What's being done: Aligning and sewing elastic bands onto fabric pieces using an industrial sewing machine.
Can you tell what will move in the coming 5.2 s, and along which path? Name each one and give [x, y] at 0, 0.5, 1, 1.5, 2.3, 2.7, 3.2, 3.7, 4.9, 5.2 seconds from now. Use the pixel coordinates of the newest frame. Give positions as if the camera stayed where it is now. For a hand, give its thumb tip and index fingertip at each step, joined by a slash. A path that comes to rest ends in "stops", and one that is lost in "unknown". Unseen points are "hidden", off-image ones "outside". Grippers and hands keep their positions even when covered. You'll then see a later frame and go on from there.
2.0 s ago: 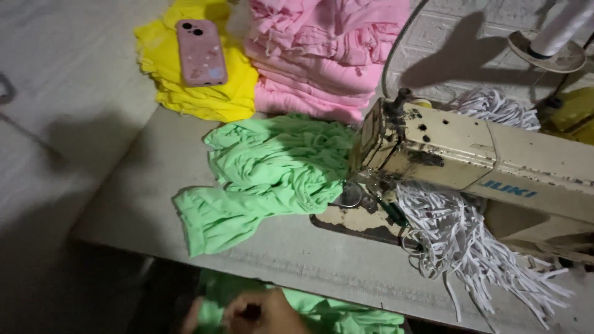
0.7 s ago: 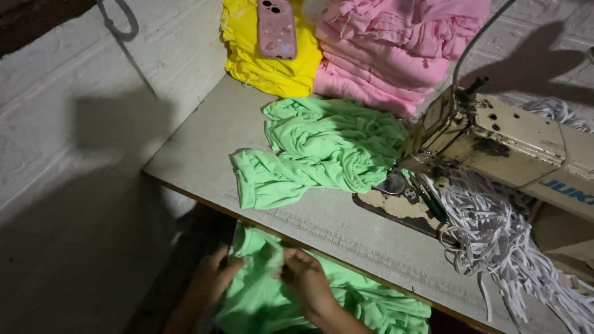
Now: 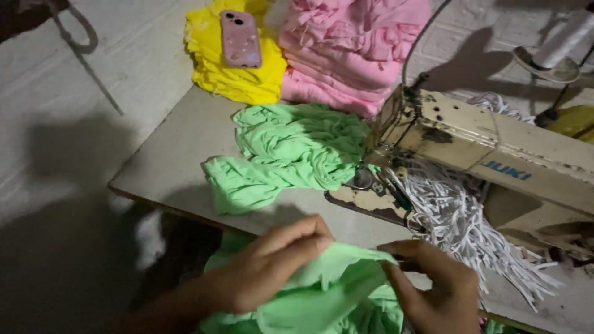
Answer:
light green garment: [320, 292] [350, 287] [328, 239] [334, 220] [338, 217] [345, 206] stops
white elastic band: hidden hidden hidden hidden [441, 230] [408, 256] [380, 226] [345, 206] [368, 197] [373, 198]
left hand: [325, 238]/[320, 260] [376, 255]/[375, 271] [350, 188]/[345, 188] [352, 167]/[343, 169] [355, 159]/[349, 162] [410, 251]/[408, 242] [337, 203]/[333, 217] [274, 174]/[274, 187] [364, 192]/[367, 204] [363, 190]/[366, 202]
right hand: [384, 262]/[380, 254] [429, 258]/[426, 275] [381, 207]/[372, 192] [373, 182]/[370, 175] [439, 227]/[440, 219] [398, 270]/[395, 266] [434, 251]/[427, 244] [419, 240]/[417, 234] [372, 201]/[369, 193] [369, 202]/[367, 189]

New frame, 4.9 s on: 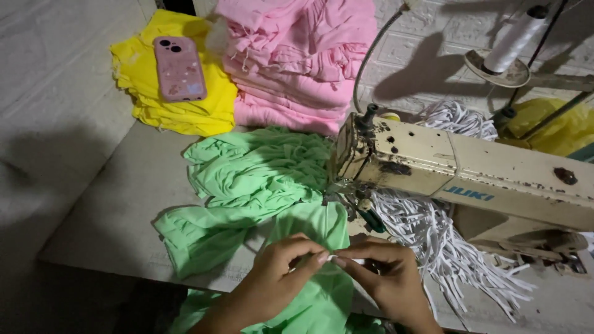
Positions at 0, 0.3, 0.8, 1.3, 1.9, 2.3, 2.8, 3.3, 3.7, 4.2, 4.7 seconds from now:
light green garment: [311, 264] [311, 264] [311, 264] [311, 264] [311, 264] [311, 264] [311, 264] [306, 256] [306, 256] [307, 254] [304, 244]
white elastic band: [330, 257] [337, 257] [324, 254] [330, 240] [320, 249] [324, 254] [324, 255] [324, 247] [326, 244] [325, 241] [318, 222]
left hand: [325, 255]/[332, 261] [324, 252]/[329, 260] [320, 247]/[320, 262] [326, 239]/[328, 235] [321, 208]/[315, 219] [323, 220]/[323, 223] [323, 222]/[324, 224] [319, 222]/[324, 209] [324, 219]/[328, 215] [308, 220]/[311, 223] [302, 198]/[320, 199]
right hand: [335, 262]/[331, 253] [333, 260]/[330, 244] [327, 258]/[329, 252] [339, 243]/[331, 242] [327, 212]/[328, 211] [328, 222]/[326, 224] [329, 225]/[327, 225] [345, 225]/[327, 217] [339, 218]/[332, 219] [336, 234]/[325, 228] [337, 222]/[331, 210]

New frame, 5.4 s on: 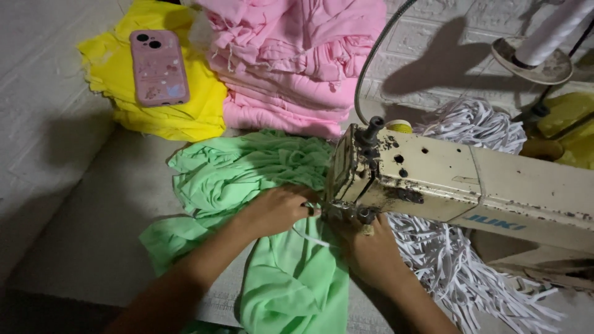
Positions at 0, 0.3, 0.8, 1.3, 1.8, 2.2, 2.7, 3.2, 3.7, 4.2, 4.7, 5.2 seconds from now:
light green garment: [295, 276] [299, 288] [305, 293] [309, 291] [303, 288] [309, 289] [280, 261] [284, 259] [278, 281] [282, 281] [269, 295] [219, 306]
white elastic band: [316, 240] [332, 245] [350, 235] [350, 245] [349, 248] [350, 242] [340, 218] [337, 218] [322, 227] [315, 237] [306, 248] [297, 261]
dark green thread snips: hidden hidden [383, 236] [383, 236] [383, 236] [383, 236] [383, 236] [383, 236] [371, 232] [351, 225] [373, 226] [383, 235]
left hand: [305, 214]/[315, 212] [329, 235]/[321, 221] [358, 265]/[332, 214] [356, 272]/[332, 218] [357, 280]/[331, 221] [356, 271]/[334, 215] [287, 252]/[328, 223] [283, 241]/[323, 222] [310, 211]/[307, 192] [330, 182]/[326, 181] [299, 226]/[288, 200] [179, 279]/[179, 238]
right hand: [340, 243]/[338, 231] [376, 252]/[380, 250] [529, 295]/[533, 268] [500, 289]/[510, 279] [494, 296]/[527, 276] [490, 303]/[549, 275] unknown

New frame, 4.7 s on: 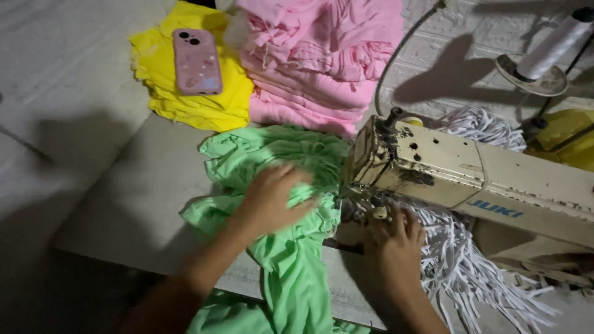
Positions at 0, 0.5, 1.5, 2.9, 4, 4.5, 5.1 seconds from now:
light green garment: [292, 260] [255, 256] [269, 242] [266, 245] [259, 221] [250, 219] [275, 243]
white elastic band: [326, 222] [318, 231] [344, 279] [335, 225] [340, 212] [344, 211] [341, 255]
dark green thread snips: [382, 215] [393, 225] stops
left hand: [316, 209]/[307, 186] [206, 247]/[210, 210] [342, 333]/[316, 325] [323, 316]/[344, 273] [302, 264]/[331, 224] [343, 266]/[303, 220] outside/[328, 324]
right hand: [354, 249]/[362, 218] [277, 308]/[286, 292] outside outside/[318, 333] [321, 270]/[322, 248] [335, 248]/[325, 248] outside/[344, 323]

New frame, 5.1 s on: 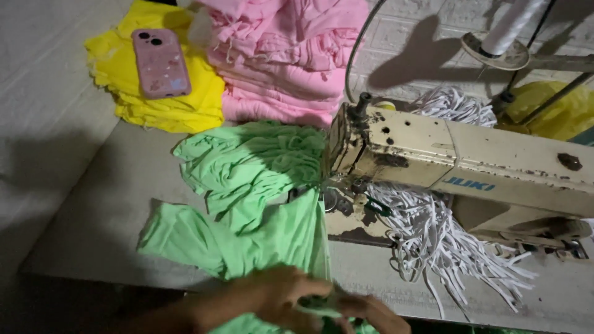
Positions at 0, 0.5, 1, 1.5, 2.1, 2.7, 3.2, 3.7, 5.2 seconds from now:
light green garment: [260, 237] [254, 249] [249, 243] [253, 235] [245, 225] [236, 225] [218, 232] [245, 238] [252, 231]
white elastic band: [326, 241] [316, 254] [322, 227] [326, 204] stops
left hand: [322, 328]/[317, 309] outside/[309, 306] outside/[294, 313] [286, 329]/[317, 277] [312, 255]/[319, 222] [335, 259]/[292, 243] [275, 267]/[273, 264] outside/[305, 323] [280, 322]/[320, 266]
right hand: [340, 318]/[336, 307] [334, 313]/[334, 281] outside/[313, 318] [316, 321]/[317, 311] [308, 262]/[312, 247] [314, 263]/[312, 262] [329, 269]/[330, 252] outside/[313, 331] [320, 320]/[311, 306]

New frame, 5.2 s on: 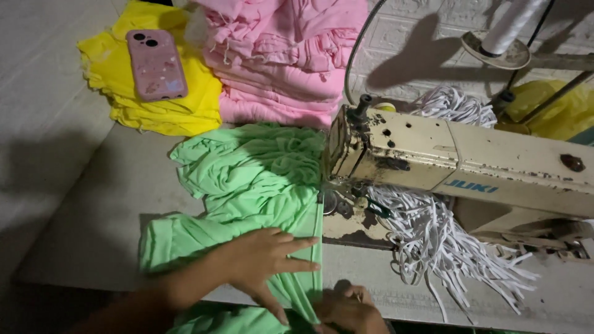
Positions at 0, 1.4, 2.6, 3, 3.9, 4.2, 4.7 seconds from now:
light green garment: [251, 232] [249, 226] [234, 214] stops
light green garment: hidden hidden [266, 317] [214, 330] outside outside outside
left hand: [279, 322]/[319, 265] [301, 303]/[320, 258] [224, 323]/[232, 317] outside outside outside/[211, 320] outside/[234, 328]
right hand: [320, 320]/[310, 306] [325, 305]/[326, 294] [308, 275]/[297, 235] outside [255, 315]/[253, 327] outside outside

